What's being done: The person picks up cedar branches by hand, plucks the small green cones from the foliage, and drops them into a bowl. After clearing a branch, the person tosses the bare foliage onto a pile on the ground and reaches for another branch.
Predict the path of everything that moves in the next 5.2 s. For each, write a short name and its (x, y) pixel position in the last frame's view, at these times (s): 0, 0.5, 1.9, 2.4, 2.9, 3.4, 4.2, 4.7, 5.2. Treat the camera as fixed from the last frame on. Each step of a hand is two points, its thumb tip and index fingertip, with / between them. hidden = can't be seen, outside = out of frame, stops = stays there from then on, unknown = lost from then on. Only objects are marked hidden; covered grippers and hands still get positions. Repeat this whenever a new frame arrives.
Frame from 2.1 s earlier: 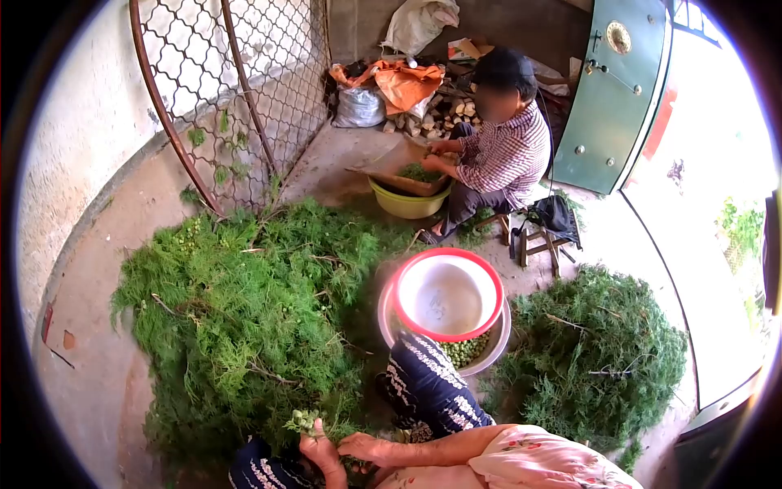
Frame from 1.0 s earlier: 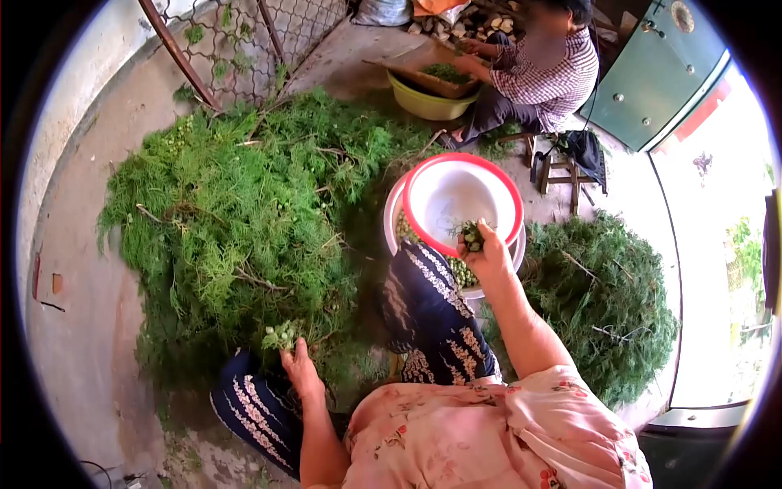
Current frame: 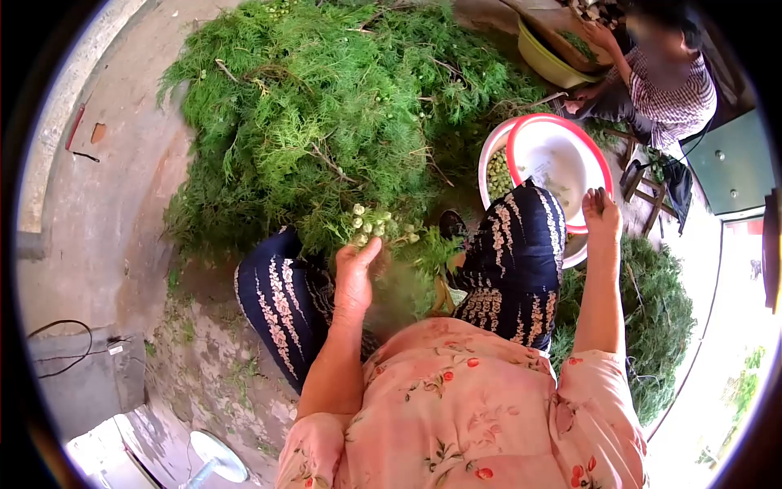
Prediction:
cedar branch with green cones: (393, 244) (390, 253) (378, 260) (391, 246) (402, 262) (403, 287) (419, 294) (421, 297) (424, 303)
left hand: (377, 241)/(379, 238) (385, 246)/(386, 241) (359, 237)/(362, 238) (368, 240)/(362, 231) (397, 253)/(391, 249) (407, 271)/(401, 265) (410, 268)/(411, 270) (415, 271)/(413, 279) (419, 271)/(415, 276)
right hand: (605, 193)/(597, 188) (411, 238)/(408, 232) (545, 180)/(533, 201) (596, 189)/(604, 183) (437, 208)/(438, 189) (385, 276)/(386, 251) (396, 246)/(411, 251) (405, 233)/(411, 257) (400, 238)/(409, 258)

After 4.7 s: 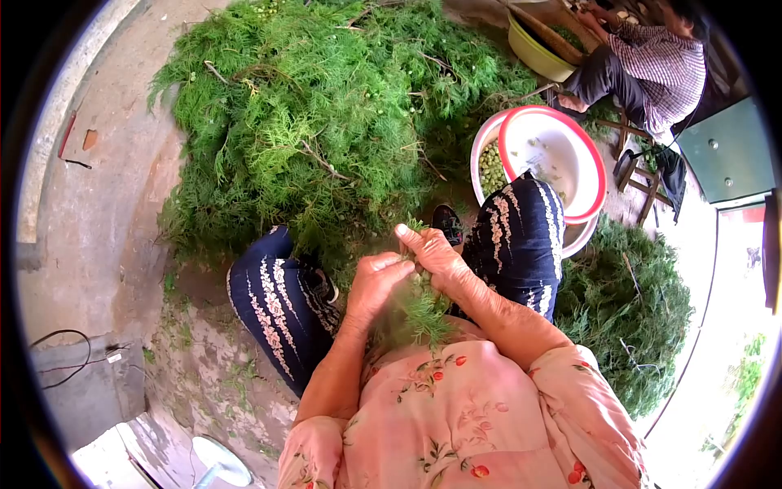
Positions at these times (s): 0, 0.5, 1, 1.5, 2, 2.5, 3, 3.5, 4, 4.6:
cedar branch with green cones: (417, 291) (420, 297) (428, 292) (415, 282) (425, 291) (393, 265) (396, 282) (394, 281) (390, 284) (380, 262)
handful of small green cones: hidden hidden hidden (420, 255) hidden hidden hidden hidden hidden (518, 179)
left hand: (409, 265)/(408, 273) (413, 264)/(410, 270) (418, 267)/(414, 276) (406, 257)/(408, 261) (412, 265)/(408, 274) (371, 244)/(374, 241) (381, 245)/(382, 247) (375, 242)/(378, 250) (377, 244)/(370, 249) (345, 235)/(364, 242)
right hand: (398, 227)/(405, 251) (393, 232)/(402, 253) (403, 214)/(401, 231) (412, 207)/(403, 236) (402, 220)/(411, 235) (418, 207)/(401, 222) (379, 245)/(383, 236) (384, 255)/(386, 250) (385, 276)/(384, 272) (521, 147)/(515, 153)

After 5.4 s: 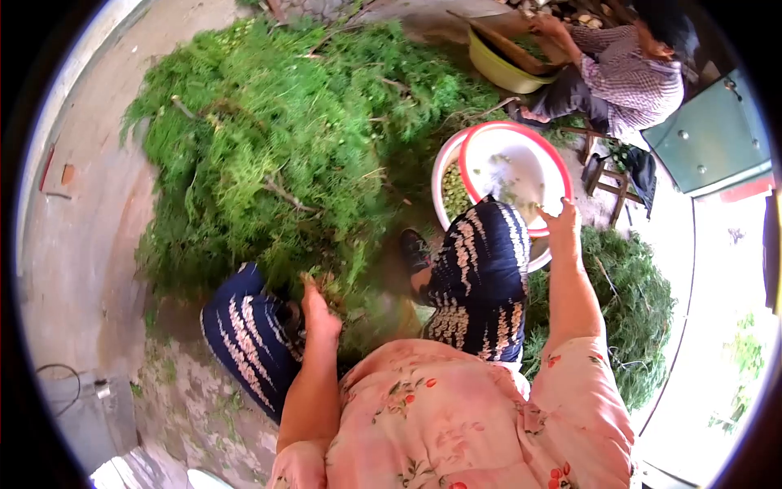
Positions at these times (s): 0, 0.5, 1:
left hand: (302, 273)/(328, 273) (291, 279)/(310, 274) (287, 280)/(304, 271)
right hand: (556, 197)/(556, 193) (497, 183)/(489, 179) (361, 306)/(362, 282)

